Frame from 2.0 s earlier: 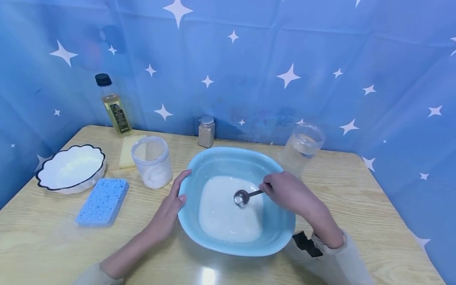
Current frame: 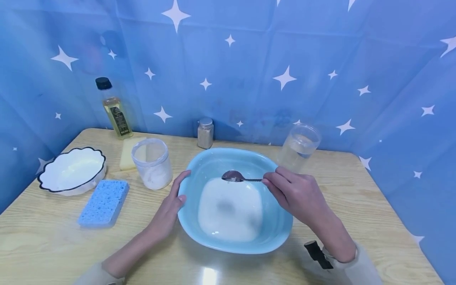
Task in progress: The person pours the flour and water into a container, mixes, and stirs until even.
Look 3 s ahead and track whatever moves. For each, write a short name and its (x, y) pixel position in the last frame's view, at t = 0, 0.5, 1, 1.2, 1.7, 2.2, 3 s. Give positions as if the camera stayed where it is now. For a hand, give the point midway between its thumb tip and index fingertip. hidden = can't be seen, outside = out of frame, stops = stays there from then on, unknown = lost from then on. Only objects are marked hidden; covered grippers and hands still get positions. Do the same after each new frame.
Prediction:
dark metal spoon: (244, 179) (250, 180) (263, 181) (269, 181) (317, 187) (321, 216) (312, 223)
right hand: (270, 183) (275, 182) (291, 183) (299, 184) (354, 200) (355, 229) (337, 231)

